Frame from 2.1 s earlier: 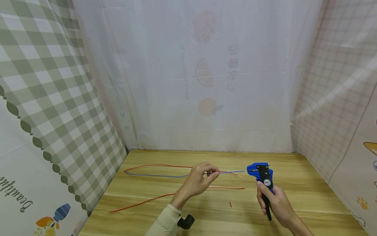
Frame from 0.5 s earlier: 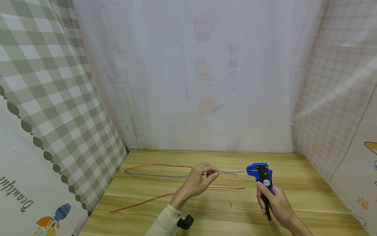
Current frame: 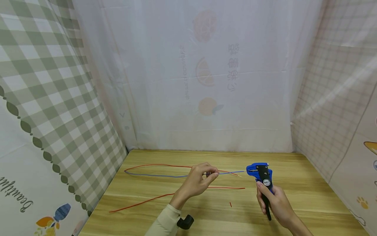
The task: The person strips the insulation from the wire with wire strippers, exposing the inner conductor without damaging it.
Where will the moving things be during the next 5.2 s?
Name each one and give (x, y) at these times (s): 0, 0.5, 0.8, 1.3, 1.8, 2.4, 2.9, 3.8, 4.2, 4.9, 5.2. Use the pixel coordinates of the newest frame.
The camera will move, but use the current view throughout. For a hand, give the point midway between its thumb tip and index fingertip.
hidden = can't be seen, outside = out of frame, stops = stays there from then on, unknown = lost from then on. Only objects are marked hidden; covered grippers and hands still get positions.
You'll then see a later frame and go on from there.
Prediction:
blue and black wire stripper: (266, 182) (266, 181) (266, 181) (266, 182) (266, 181) (266, 181) (266, 181) (284, 179) stops
blue wire: (186, 176) (186, 176) (186, 176) (186, 176) (185, 176) (186, 176) (186, 176) (177, 176) (180, 178) stops
left hand: (223, 177) (223, 177) (223, 177) (222, 178) (222, 178) (222, 178) (222, 178) (214, 172) (220, 176) (222, 179) (221, 180)
right hand: (264, 192) (264, 191) (264, 191) (264, 191) (264, 191) (264, 191) (264, 191) (280, 187) stops

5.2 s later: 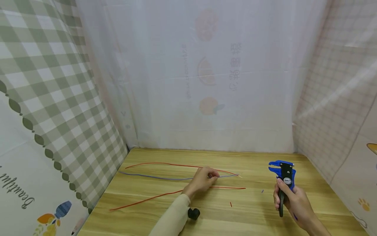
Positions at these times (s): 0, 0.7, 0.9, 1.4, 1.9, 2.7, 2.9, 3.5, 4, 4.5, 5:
blue and black wire stripper: (287, 180) (286, 181) (286, 181) (285, 181) (283, 183) (282, 183) stops
left hand: (222, 180) (222, 182) (223, 182) (223, 183) (224, 186) (227, 189) (227, 190) (227, 191) (226, 190) (224, 185) (221, 180)
right hand: (282, 187) (282, 188) (282, 188) (281, 188) (279, 190) (277, 190) stops

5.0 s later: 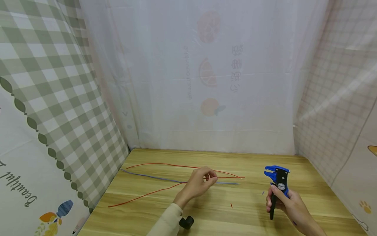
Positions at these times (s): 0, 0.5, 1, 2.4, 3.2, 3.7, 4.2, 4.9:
blue and black wire stripper: (280, 186) (277, 186) (270, 187) (260, 189) stops
red wire: (176, 186) (175, 182) (175, 182) (180, 177) (180, 173) stops
right hand: (275, 193) (271, 194) (267, 196) (256, 199) stops

